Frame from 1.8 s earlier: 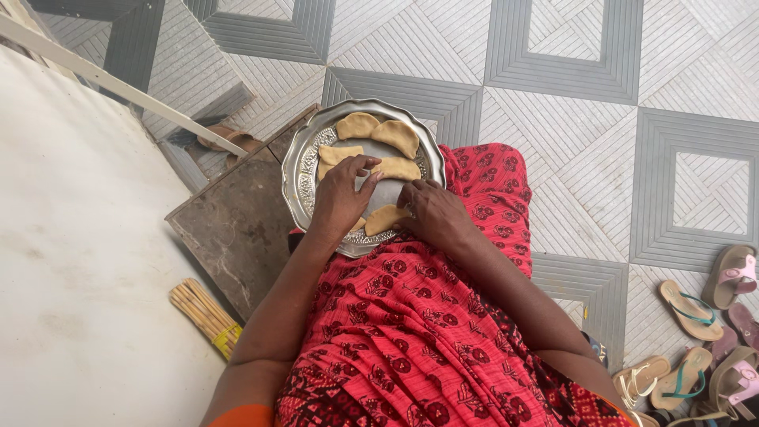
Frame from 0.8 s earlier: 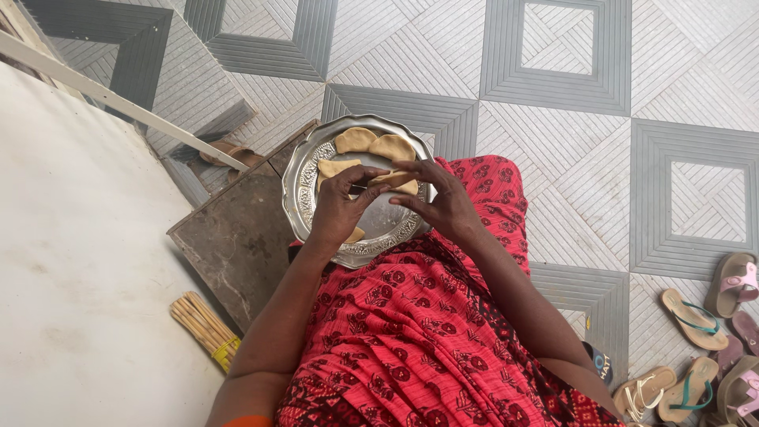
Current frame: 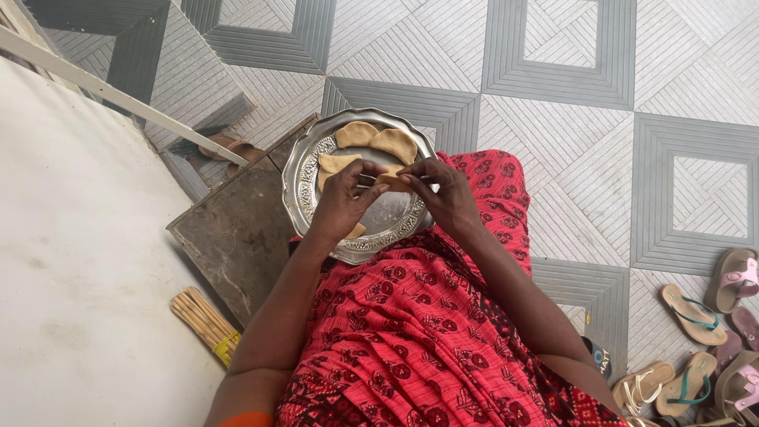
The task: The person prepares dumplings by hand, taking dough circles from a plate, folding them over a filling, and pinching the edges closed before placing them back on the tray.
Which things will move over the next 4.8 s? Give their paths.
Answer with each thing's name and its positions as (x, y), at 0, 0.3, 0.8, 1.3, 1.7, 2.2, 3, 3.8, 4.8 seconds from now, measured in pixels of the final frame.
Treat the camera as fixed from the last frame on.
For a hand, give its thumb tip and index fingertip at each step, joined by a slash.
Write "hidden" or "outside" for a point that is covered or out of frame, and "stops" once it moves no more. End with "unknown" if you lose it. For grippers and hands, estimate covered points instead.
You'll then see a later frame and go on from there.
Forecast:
half-moon dumpling: (395, 181) (396, 194) (393, 201) (395, 200) (398, 210) stops
half-moon dumpling: (323, 179) (323, 179) (323, 179) (329, 191) (357, 168) (375, 178) (393, 181) (398, 184) (388, 190)
left hand: (389, 186)/(382, 174) (382, 192)/(379, 181) (323, 183)/(342, 170) (327, 188)/(332, 182) (372, 184)/(358, 145) (378, 182)/(377, 169) (384, 185)/(384, 177) (383, 188)/(383, 180) (367, 180)/(368, 172)
right hand: (404, 180)/(402, 173) (401, 188)/(396, 179) (403, 192)/(401, 184) (396, 199)/(394, 191) (389, 196)/(385, 175) (402, 181)/(395, 170) (394, 194)/(403, 165) (395, 193)/(397, 181) (401, 191)/(399, 182)

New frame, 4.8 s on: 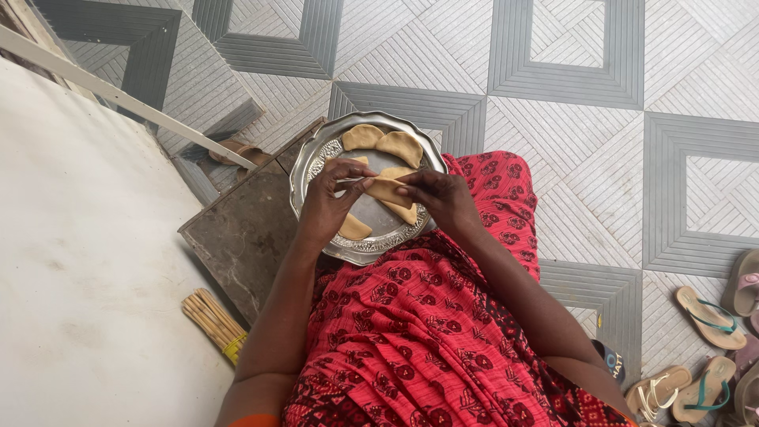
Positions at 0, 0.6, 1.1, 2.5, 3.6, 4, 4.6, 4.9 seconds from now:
half-moon dumpling: (389, 191) (364, 192) (375, 206) stops
half-moon dumpling: (353, 228) (353, 228) (347, 222) (387, 199) (384, 187) (383, 186) (386, 198) (385, 193)
left hand: (370, 181)/(371, 173) (345, 181)/(342, 176) (349, 224)/(343, 210) (381, 193)/(376, 187) (370, 183)/(370, 172) (365, 178)/(370, 168) (382, 191)/(379, 186) (379, 190)/(375, 181)
right hand: (405, 192)/(403, 183) (397, 201)/(389, 191) (386, 211)/(380, 196) (394, 191)/(392, 188) (397, 192)/(388, 177) (400, 191)/(398, 181) (399, 188)/(393, 183) (400, 188)/(389, 177)

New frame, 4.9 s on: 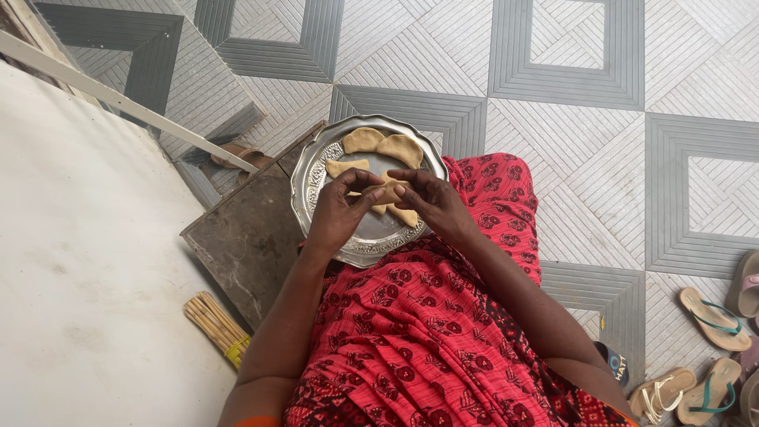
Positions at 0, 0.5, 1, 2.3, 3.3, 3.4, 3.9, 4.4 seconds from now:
half-moon dumpling: (378, 209) (378, 209) (378, 209) (378, 209) (378, 209) (375, 206) (365, 196) (385, 200)
half-moon dumpling: (387, 193) (393, 192) (392, 190) (393, 186) (397, 201) (387, 204) (343, 229) (343, 229)
left hand: (381, 191)/(378, 182) (380, 189)/(378, 183) (379, 189)/(377, 181) (380, 189)/(376, 179) (380, 194)/(378, 176) (372, 193)/(372, 174) (354, 190)/(354, 179) (381, 203)/(370, 193)
right hand: (402, 189)/(391, 178) (404, 189)/(392, 178) (407, 184)/(393, 174) (410, 189)/(403, 164) (395, 192)/(392, 185) (395, 196)/(389, 172) (404, 187)/(392, 175) (389, 209)/(387, 185)

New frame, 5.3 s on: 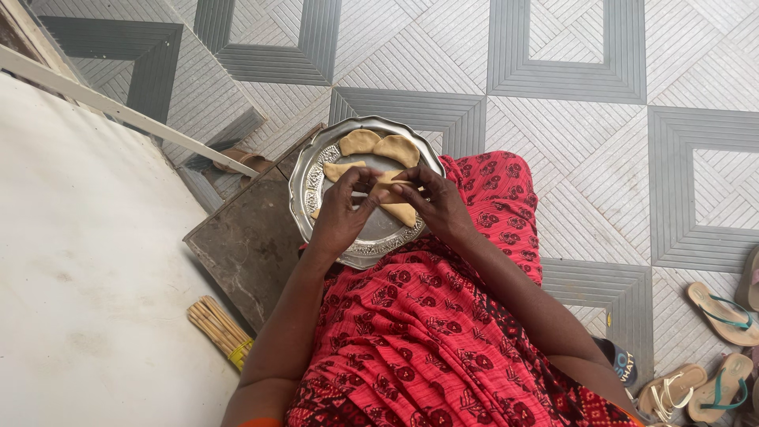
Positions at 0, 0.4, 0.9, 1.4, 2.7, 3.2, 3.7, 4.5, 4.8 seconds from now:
half-moon dumpling: (401, 212) (401, 212) (401, 212) (401, 212) (400, 208) (395, 205) (397, 195) stops
half-moon dumpling: (391, 190) (393, 194) (393, 193) (384, 190) (366, 213) stops
left hand: (386, 192)/(378, 176) (386, 197)/(379, 177) (376, 192)/(369, 171) (367, 189)/(369, 180) (389, 214)/(391, 192) (379, 203)/(380, 190) (382, 202)/(376, 191) (388, 198)/(378, 179) (389, 194)/(385, 188)
right hand: (398, 190)/(399, 180) (391, 200)/(392, 193) (402, 193)/(396, 187) (399, 201)/(396, 166) (406, 209)/(411, 194) (396, 219)/(411, 199) (407, 196)/(412, 178) (402, 189)/(400, 180) (397, 195)/(398, 170)

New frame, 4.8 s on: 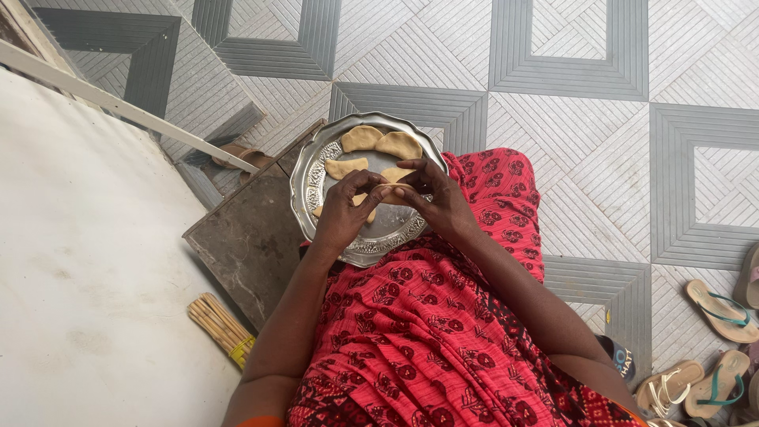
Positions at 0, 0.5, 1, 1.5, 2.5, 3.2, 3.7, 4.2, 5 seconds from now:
left hand: (389, 190)/(385, 184) (379, 178)/(377, 172) (380, 182)/(379, 177) (385, 188)/(381, 180) (386, 191)/(378, 165) (391, 195)/(387, 182) (389, 193)/(387, 185) (381, 185)/(382, 171) (387, 192)/(382, 171)
right hand: (397, 191)/(399, 166) (402, 183)/(401, 176) (403, 185)/(401, 166) (404, 186)/(404, 175) (401, 190)/(400, 172) (401, 195)/(401, 187) (394, 201)/(400, 188) (412, 197)/(399, 173) (409, 186)/(415, 151)

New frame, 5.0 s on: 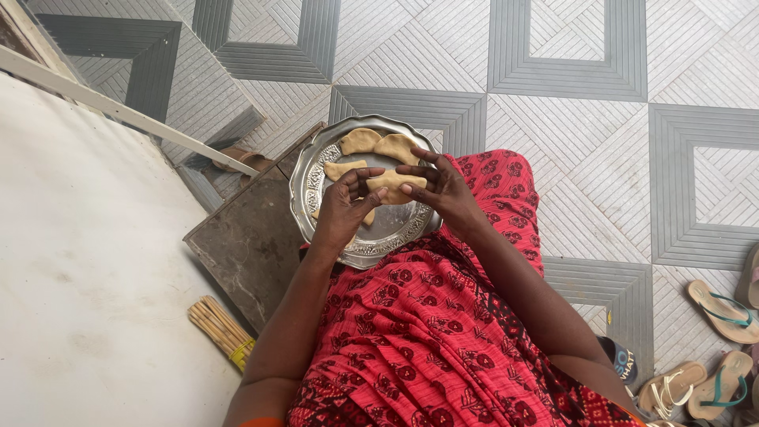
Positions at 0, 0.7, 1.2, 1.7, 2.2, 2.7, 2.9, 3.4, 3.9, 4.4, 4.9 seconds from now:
half-moon dumpling: (395, 186) (390, 184) (393, 184) (397, 186) (391, 197) (392, 195) (393, 198) (392, 217) stops
half-moon dumpling: (368, 215) (368, 215) (368, 215) (368, 215) (368, 215) (368, 215) (368, 215) (360, 205) (370, 198) (374, 194) (386, 198)
left hand: (386, 193)/(382, 172) (380, 187)/(376, 171) (389, 193)/(382, 172) (383, 191)/(380, 182) (383, 191)/(384, 184) (371, 183)/(376, 175) (356, 182)/(358, 172) (354, 204)/(353, 183) (378, 202)/(372, 190) (379, 201)/(375, 182) (379, 195)/(375, 185)
right hand: (408, 187)/(414, 152) (405, 193)/(406, 162) (410, 184)/(402, 179) (407, 191)/(401, 174) (402, 193)/(397, 186) (400, 195)/(399, 187) (398, 200)/(395, 191) (391, 209)/(393, 205) (385, 206)/(383, 185) (389, 209)/(389, 185) (395, 199)/(395, 191)

